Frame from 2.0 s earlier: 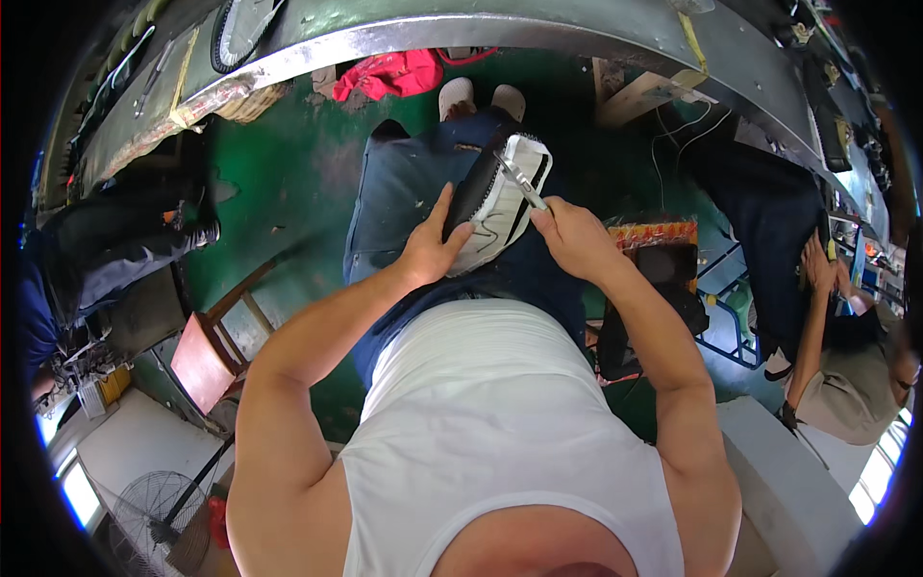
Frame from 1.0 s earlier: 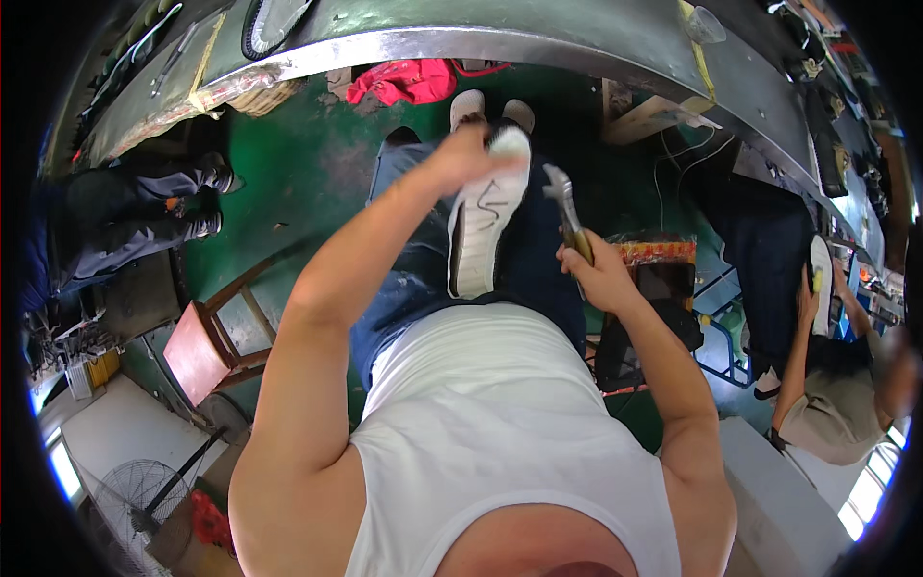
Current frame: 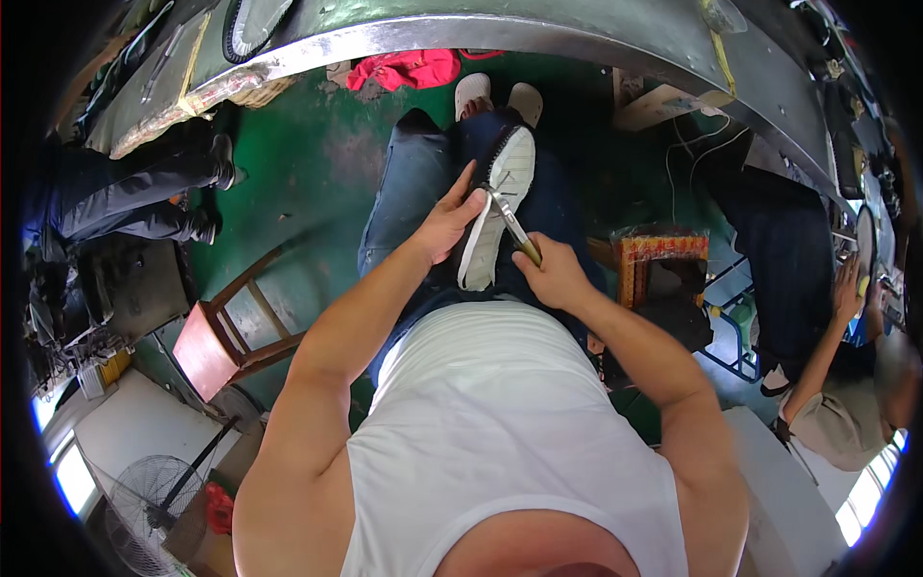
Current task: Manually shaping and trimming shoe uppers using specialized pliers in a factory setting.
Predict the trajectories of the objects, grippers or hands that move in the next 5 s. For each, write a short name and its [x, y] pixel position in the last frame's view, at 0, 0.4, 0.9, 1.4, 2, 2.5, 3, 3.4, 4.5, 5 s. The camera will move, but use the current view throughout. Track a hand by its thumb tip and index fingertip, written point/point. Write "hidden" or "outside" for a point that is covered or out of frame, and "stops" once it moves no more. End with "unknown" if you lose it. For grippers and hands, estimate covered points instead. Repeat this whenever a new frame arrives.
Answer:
metal lasting pliers: [512, 224] [534, 198] [563, 202] [518, 171] [506, 256] [515, 269] [526, 299] [516, 242] [652, 16] [649, 20]
black shoe with white insole: [495, 206] [496, 208] [503, 210] [503, 212] [500, 210] [500, 213] [506, 211] [504, 210] outside outside
black shoe with white insole: [255, 25] [255, 25] [255, 25] [255, 25] [255, 25] [255, 25] [255, 25] [255, 25] [255, 25] [319, 77]
left hand: [481, 186]/[475, 164] [490, 191]/[479, 162] [497, 199]/[512, 170] [500, 201]/[479, 163] [511, 203]/[507, 181] [505, 203]/[494, 176] [495, 237]/[476, 190] [488, 264]/[468, 200] outside [299, 98]/[290, 58]
right hand: [516, 253]/[525, 250] [532, 225]/[541, 230] [564, 215]/[560, 235] [531, 200]/[543, 210] [549, 276]/[541, 246] [538, 290]/[538, 278] [562, 306]/[560, 293] [526, 261]/[540, 258] [659, 37]/[680, 24] [648, 53]/[674, 36]

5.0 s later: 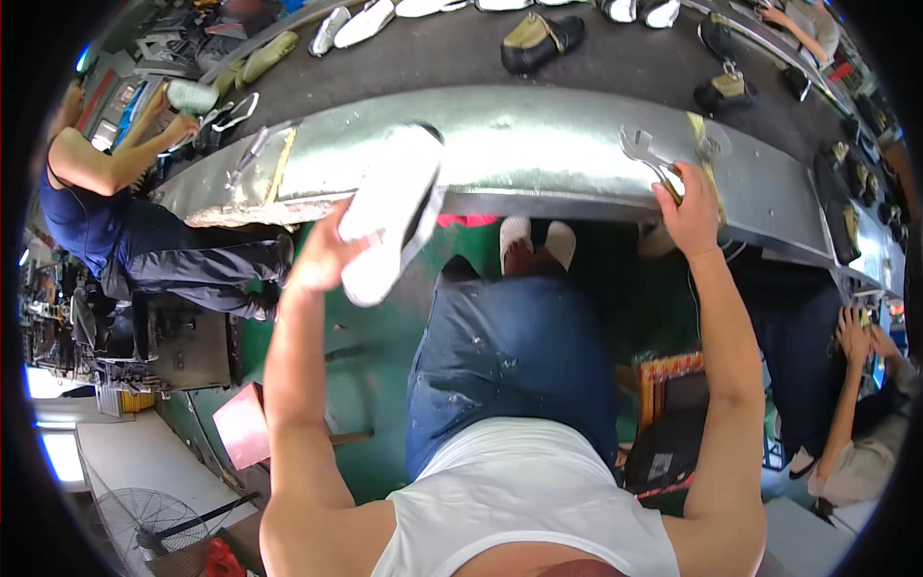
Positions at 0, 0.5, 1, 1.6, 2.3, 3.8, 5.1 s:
metal lasting pliers: [655, 163] [565, 306] [564, 305] [587, 294] [560, 327] [570, 327] [577, 359]
black shoe with white insole: [392, 213] [526, 361] [512, 365] [528, 346] [519, 319] [528, 324] [549, 322]
left hand: [382, 237]/[372, 196] [505, 367]/[503, 329] [509, 305]/[499, 313] [569, 358]/[569, 309] [510, 284]/[508, 252] [521, 285]/[523, 262] [526, 373]/[517, 318]
right hand: [655, 194]/[675, 173] [563, 332]/[583, 318] [560, 336]/[579, 316] [577, 322]/[588, 315] [562, 365]/[557, 351] [575, 363]/[577, 366] [595, 381]/[592, 352]

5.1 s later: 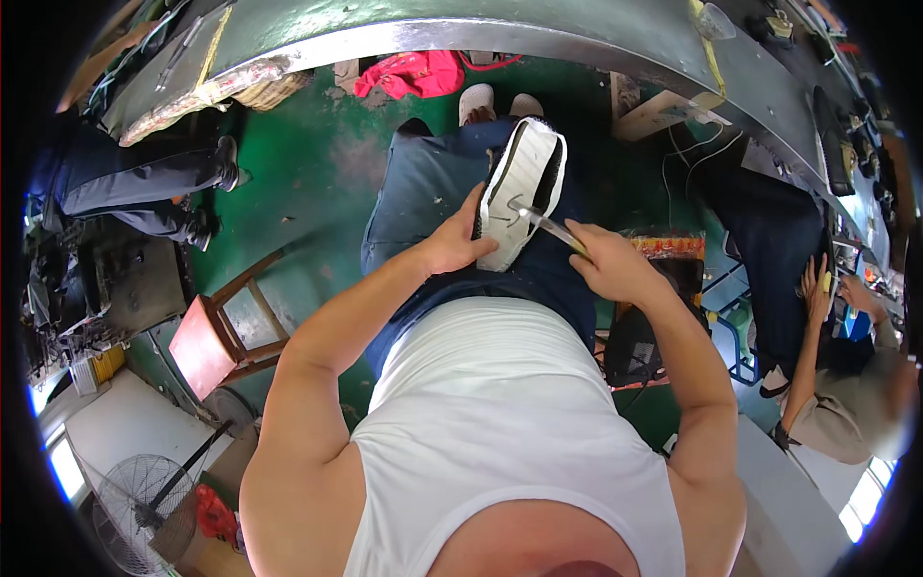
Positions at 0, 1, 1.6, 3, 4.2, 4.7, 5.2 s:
metal lasting pliers: [554, 229] [530, 182] [533, 166] [540, 212] [545, 216] [536, 170] [522, 229]
black shoe with white insole: [518, 195] [507, 188] [514, 191] [501, 203] stops
left hand: [494, 246]/[483, 185] [476, 183]/[479, 166] [502, 218]/[506, 175] [490, 183]/[479, 189] [518, 168]/[502, 169] [528, 188]/[507, 176] [519, 184]/[504, 173]
right hand: [575, 255]/[571, 222] [547, 216]/[555, 195] [543, 189]/[559, 192] [556, 242]/[560, 235] [554, 235]/[540, 245] [550, 194]/[564, 209] [553, 255]/[554, 234]

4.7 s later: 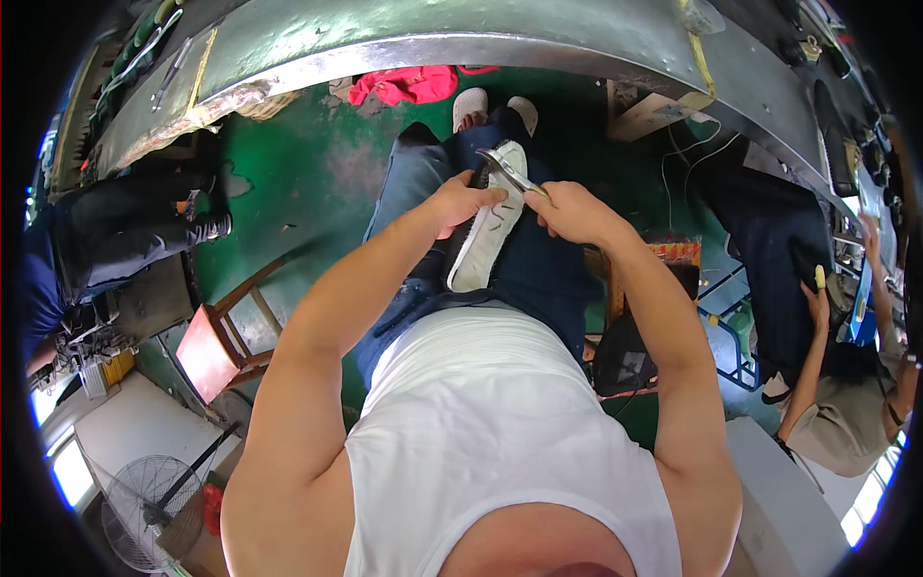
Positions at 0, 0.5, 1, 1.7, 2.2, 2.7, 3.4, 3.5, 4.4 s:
metal lasting pliers: [516, 177] [504, 238] [518, 265] [534, 207] [738, 142] [759, 81] [766, 108] [761, 105] [757, 75]
black shoe with white insole: [486, 218] [483, 214] [488, 217] [490, 212] [474, 177] outside outside stops
left hand: [508, 196]/[490, 183] [500, 192]/[487, 180] [497, 219]/[478, 177] [480, 251]/[450, 203] [418, 242]/[428, 171] outside outside outside [263, 52]/[255, 64]
right hand: [530, 202]/[547, 216] [536, 263]/[537, 241] [550, 282]/[547, 268] [542, 248]/[543, 246] [729, 160]/[740, 147] [756, 95]/[773, 96] [762, 125]/[781, 122] [760, 124]/[781, 120] [756, 94]/[777, 91]

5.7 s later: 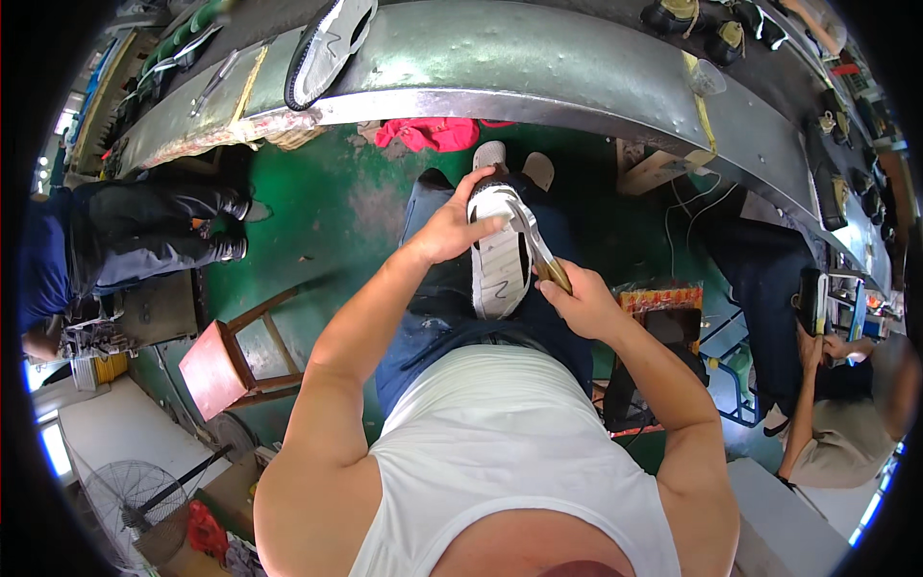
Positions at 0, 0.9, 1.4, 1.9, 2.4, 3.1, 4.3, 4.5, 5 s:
metal lasting pliers: [537, 242] [539, 233] [534, 235] [550, 206] [554, 229] [536, 276] [546, 209] [532, 221] [575, 238]
black shoe with white insole: [499, 245] [495, 245] [502, 243] [509, 246] [510, 252] [524, 253] [512, 242] stops
left hand: [496, 209]/[493, 170] [493, 199]/[492, 175] [500, 204]/[505, 181] [512, 208]/[513, 178] [488, 256]/[489, 225] [506, 297]/[490, 241] [508, 261]/[509, 222] [512, 266]/[515, 227] [491, 295]/[483, 228]
right hand: [545, 285]/[540, 268] [544, 260]/[533, 254] [541, 264]/[543, 246] [557, 245]/[555, 243] [536, 265]/[552, 249] [565, 296]/[557, 263] [553, 234]/[562, 229] [540, 238]/[558, 239] [571, 267]/[574, 267]

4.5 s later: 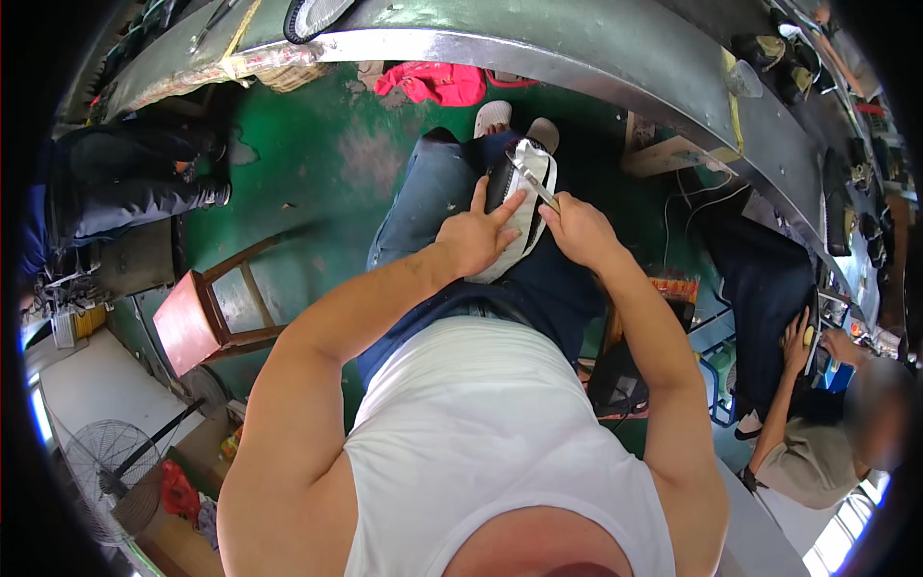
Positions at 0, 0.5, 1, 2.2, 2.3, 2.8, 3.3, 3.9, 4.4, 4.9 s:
metal lasting pliers: [537, 185] [581, 209] [572, 223] [539, 213] [540, 215] [566, 194] [558, 237] [525, 277] [532, 243] [584, 233]
black shoe with white insole: [515, 209] [519, 205] [501, 219] [506, 216] [508, 216] [513, 218] [503, 218] [508, 218] [527, 213] [490, 214]
left hand: [510, 229]/[518, 189] [486, 258]/[484, 186] [527, 190]/[519, 175] [507, 193]/[504, 174] [507, 195]/[501, 169] [513, 204]/[528, 176] [513, 205]/[509, 183] [518, 208]/[508, 181] [507, 246]/[486, 201] [463, 242]/[465, 200]
right hand: [544, 204]/[562, 207] [574, 238]/[575, 239] [571, 260]/[571, 249] [540, 248]/[539, 250] [534, 242]/[532, 250] [570, 205]/[558, 221] [561, 268]/[567, 274] [542, 298]/[549, 286] [540, 269]/[551, 268] [582, 254]/[567, 257]

